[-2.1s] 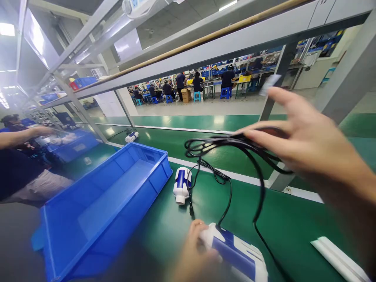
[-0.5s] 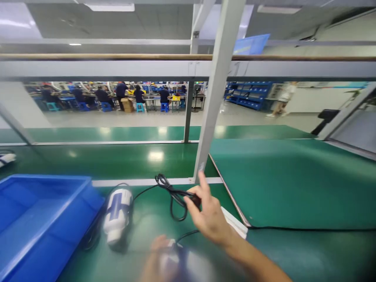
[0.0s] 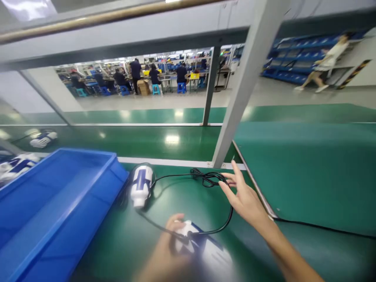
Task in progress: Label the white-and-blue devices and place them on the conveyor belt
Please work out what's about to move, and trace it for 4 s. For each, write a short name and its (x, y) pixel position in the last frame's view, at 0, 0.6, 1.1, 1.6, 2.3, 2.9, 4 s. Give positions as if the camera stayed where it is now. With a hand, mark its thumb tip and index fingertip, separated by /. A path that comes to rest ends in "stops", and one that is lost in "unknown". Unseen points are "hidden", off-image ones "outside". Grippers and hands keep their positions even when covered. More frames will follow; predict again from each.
white-and-blue device with black cord: (203, 249) (202, 262) (196, 255) (193, 263) stops
small barcode label: (233, 158) (223, 275) (203, 272) (197, 280) (195, 271) stops
left hand: (191, 260)/(187, 231) (179, 213)/(182, 228) (183, 204)/(185, 218) (190, 207)/(189, 221) stops
right hand: (223, 182)/(232, 162) (225, 263)/(227, 279) (207, 259)/(204, 259) (203, 267)/(205, 271) (201, 261)/(202, 262) (199, 260)/(200, 260) (198, 261)/(196, 256)

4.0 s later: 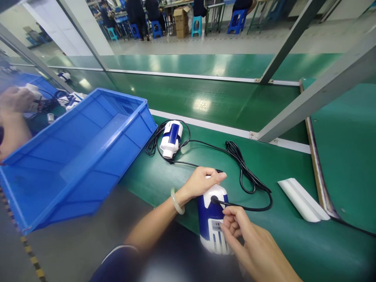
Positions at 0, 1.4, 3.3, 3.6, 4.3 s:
white-and-blue device with black cord: (215, 219) hidden (215, 71) (218, 69) (218, 69)
curled white label sheet: (303, 200) (303, 200) (303, 200) (303, 200) (253, 216)
left hand: (226, 174)/(217, 185) (158, 180)/(161, 181) unknown

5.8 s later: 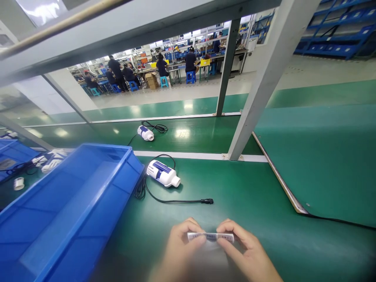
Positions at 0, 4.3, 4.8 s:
white-and-blue device with black cord: (162, 173) (162, 206) (158, 211)
curled white label sheet: (210, 237) hidden (257, 215)
left hand: (206, 238)/(205, 241) (168, 222)/(164, 200) (151, 197)/(162, 200)

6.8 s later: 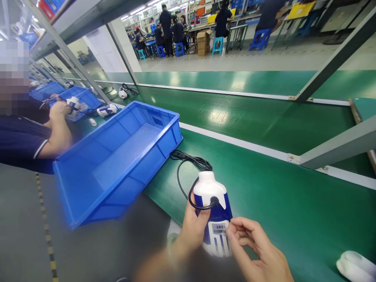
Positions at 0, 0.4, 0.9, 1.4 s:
white-and-blue device with black cord: (213, 215) (215, 216) (223, 199) (261, 98)
left hand: (207, 202)/(202, 184) (212, 203)/(203, 184) (193, 200)/(193, 182) (116, 156)/(137, 146)
right hand: (230, 230)/(231, 224) (223, 220)/(229, 194) (229, 187)/(228, 182) (261, 92)/(263, 96)

